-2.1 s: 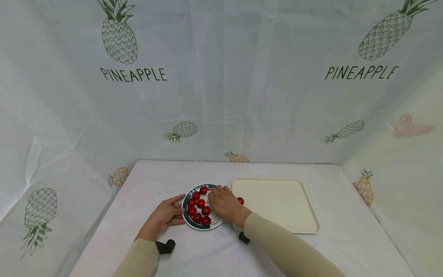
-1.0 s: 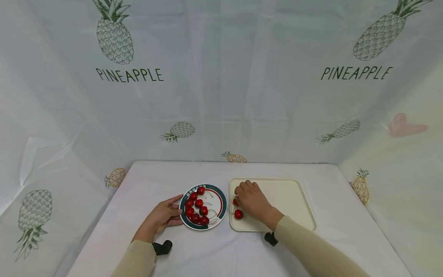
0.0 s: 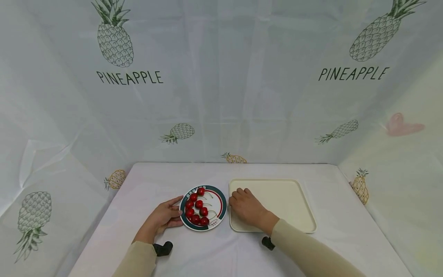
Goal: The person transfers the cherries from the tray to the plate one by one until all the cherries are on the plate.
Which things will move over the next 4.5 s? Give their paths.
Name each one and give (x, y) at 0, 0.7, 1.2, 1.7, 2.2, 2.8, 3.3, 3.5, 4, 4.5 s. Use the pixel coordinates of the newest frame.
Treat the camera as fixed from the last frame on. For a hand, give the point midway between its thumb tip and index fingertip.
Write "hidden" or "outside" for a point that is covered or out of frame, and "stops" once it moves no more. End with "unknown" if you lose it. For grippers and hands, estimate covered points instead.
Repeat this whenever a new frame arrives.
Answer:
red cherry with stem: hidden (262, 210) (260, 208) (257, 204) (249, 198) (236, 196) (219, 195) (212, 195) (206, 195) (205, 199)
right hand: (234, 208) (272, 202) (276, 203) (272, 198) (265, 193) (251, 191) (233, 192) (226, 193) (219, 197) (220, 200)

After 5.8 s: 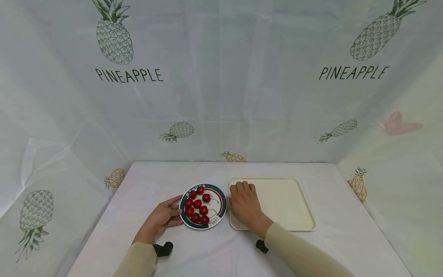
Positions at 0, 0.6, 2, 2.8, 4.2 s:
red cherry with stem: (239, 198) (239, 198) (238, 198) (231, 195) (212, 202)
right hand: (233, 198) (246, 211) (251, 205) (243, 200) (224, 207)

